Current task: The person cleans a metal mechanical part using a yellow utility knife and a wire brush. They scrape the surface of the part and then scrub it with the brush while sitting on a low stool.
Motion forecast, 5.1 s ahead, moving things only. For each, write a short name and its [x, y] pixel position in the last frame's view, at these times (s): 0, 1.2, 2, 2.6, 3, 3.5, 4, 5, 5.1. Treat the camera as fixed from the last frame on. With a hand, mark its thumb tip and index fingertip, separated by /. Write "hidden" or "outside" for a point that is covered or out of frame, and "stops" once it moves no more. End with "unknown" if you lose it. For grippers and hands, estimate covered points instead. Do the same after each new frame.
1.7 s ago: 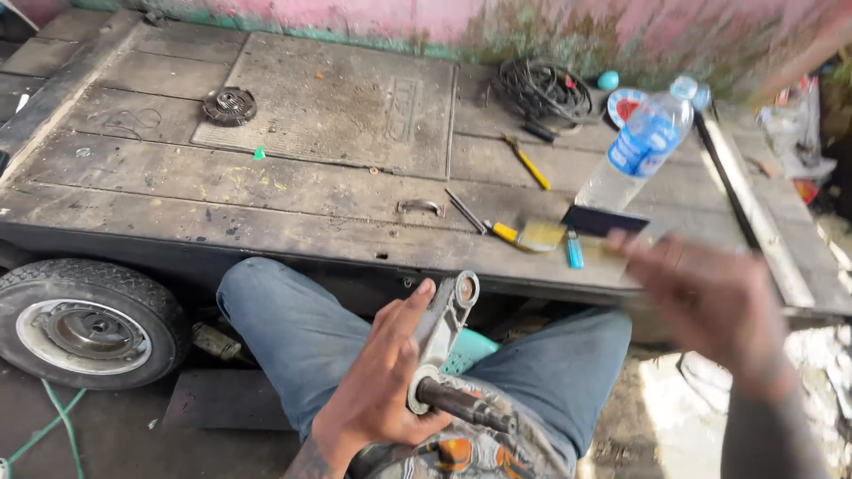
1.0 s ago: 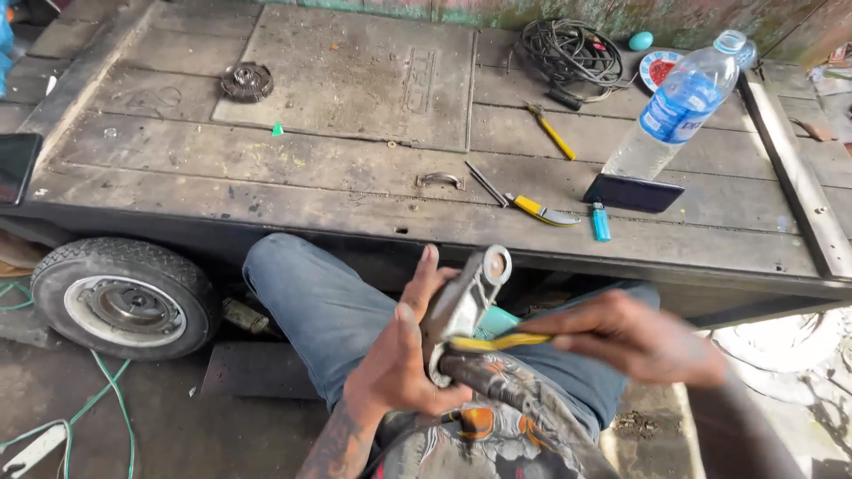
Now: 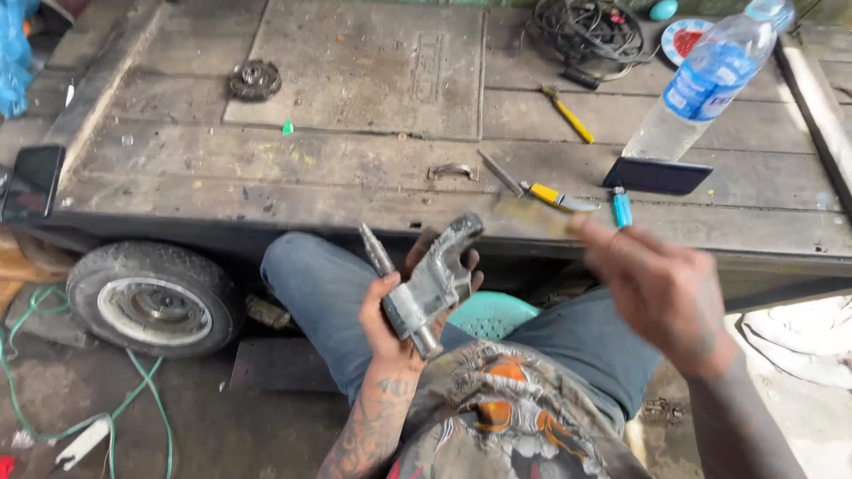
metal arm part with shaft: [426, 289] [445, 195] [450, 208] [443, 221] [448, 200] [472, 189] [470, 193] [484, 200] [487, 197]
yellow wire brush: [552, 222] [540, 158] stops
yellow utility knife: [555, 198] [547, 191] [559, 184] [565, 188] [561, 188] [562, 185] [552, 195] [527, 214] [526, 206]
left hand: [396, 276]/[431, 233] [439, 215]/[453, 175] [431, 225]/[453, 185] [424, 238]/[449, 204] [440, 193]/[454, 168] [485, 193]/[479, 175] [491, 210]/[471, 188] [490, 205]/[489, 183] [490, 207]/[495, 186]
right hand: [595, 252]/[578, 221] [536, 208]/[550, 182] [545, 195]/[556, 185] [549, 196]/[561, 185] [547, 199]/[559, 186] [548, 196]/[560, 185] [541, 205]/[545, 194] [523, 215]/[513, 218] [522, 209]/[516, 211]

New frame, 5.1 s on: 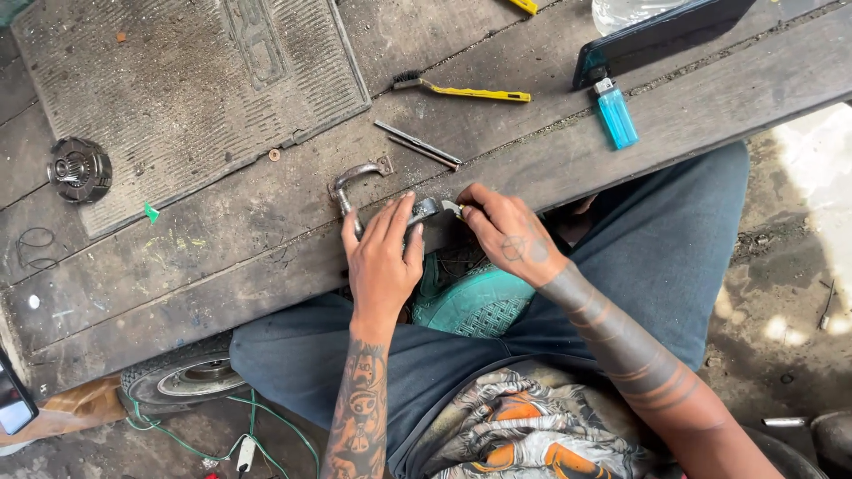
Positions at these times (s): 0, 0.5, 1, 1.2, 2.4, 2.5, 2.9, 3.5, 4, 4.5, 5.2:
metal arm part with shaft: [410, 213] [409, 215] [405, 241] [407, 247] [364, 187] [363, 189] stops
yellow utility knife: [463, 213] [445, 195] [494, 192] [507, 203] [494, 212] [483, 205] [464, 187] [456, 186] [457, 185] stops
left hand: [420, 225]/[412, 192] [422, 223]/[418, 196] [428, 246]/[429, 223] [426, 252]/[432, 230] [387, 211]/[383, 185] [392, 217]/[379, 186] [396, 212]/[379, 190] stops
right hand: [463, 209]/[459, 206] [443, 188]/[441, 192] [437, 211]/[443, 212] [451, 215]/[457, 217] [443, 208]/[444, 202] [426, 202]/[427, 199] [403, 194]/[411, 187] stops

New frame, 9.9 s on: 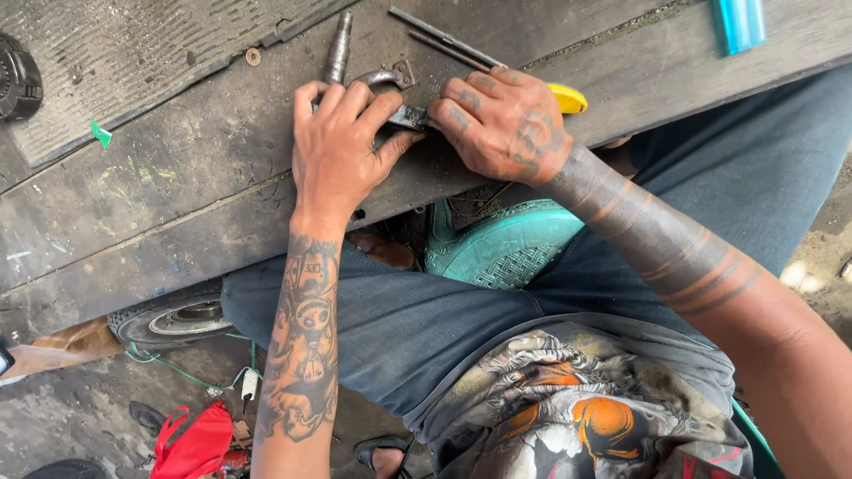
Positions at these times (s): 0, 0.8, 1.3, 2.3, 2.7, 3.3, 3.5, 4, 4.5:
right hand: [439, 107]/[442, 110] [431, 96]/[446, 95] [432, 92]/[447, 92] [431, 107]/[446, 102] [433, 110]/[447, 104] [435, 102]/[450, 100] [436, 100]/[455, 100] stops

